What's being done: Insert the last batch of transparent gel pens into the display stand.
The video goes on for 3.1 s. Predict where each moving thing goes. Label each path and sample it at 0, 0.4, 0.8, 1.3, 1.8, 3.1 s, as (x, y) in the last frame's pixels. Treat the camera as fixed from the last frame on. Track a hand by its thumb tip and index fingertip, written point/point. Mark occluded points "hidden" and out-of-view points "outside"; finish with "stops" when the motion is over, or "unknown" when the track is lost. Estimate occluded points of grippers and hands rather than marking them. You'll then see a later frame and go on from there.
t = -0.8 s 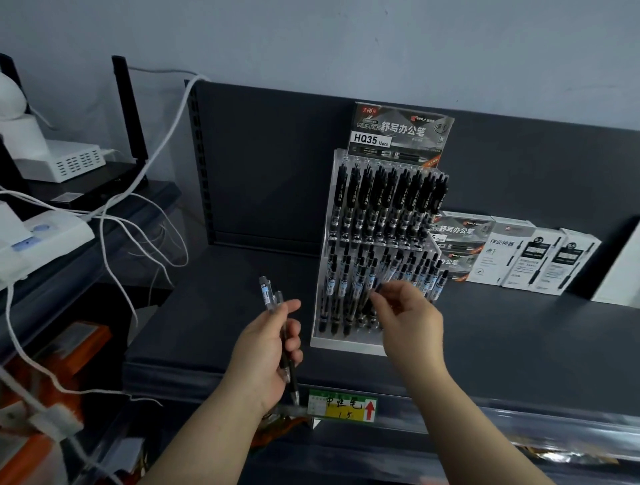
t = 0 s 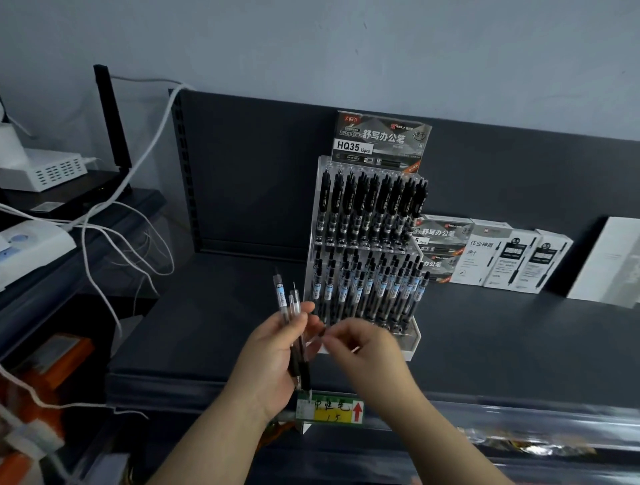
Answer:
transparent gel pen: (301, 343) (323, 351) (374, 311) (367, 301) stops
transparent gel pen: (289, 330) (302, 341) (291, 335) (295, 332) (310, 335) (377, 302)
left hand: (304, 315)/(317, 307) (324, 329)/(332, 312) (310, 325)/(320, 310) (294, 309)/(308, 312) (319, 317)/(321, 309) (384, 267)/(377, 265)
right hand: (322, 337)/(321, 339) (320, 356)/(308, 350) (366, 309)/(372, 302) (365, 307)/(362, 299) (355, 320)/(361, 316) (376, 309)/(377, 307)

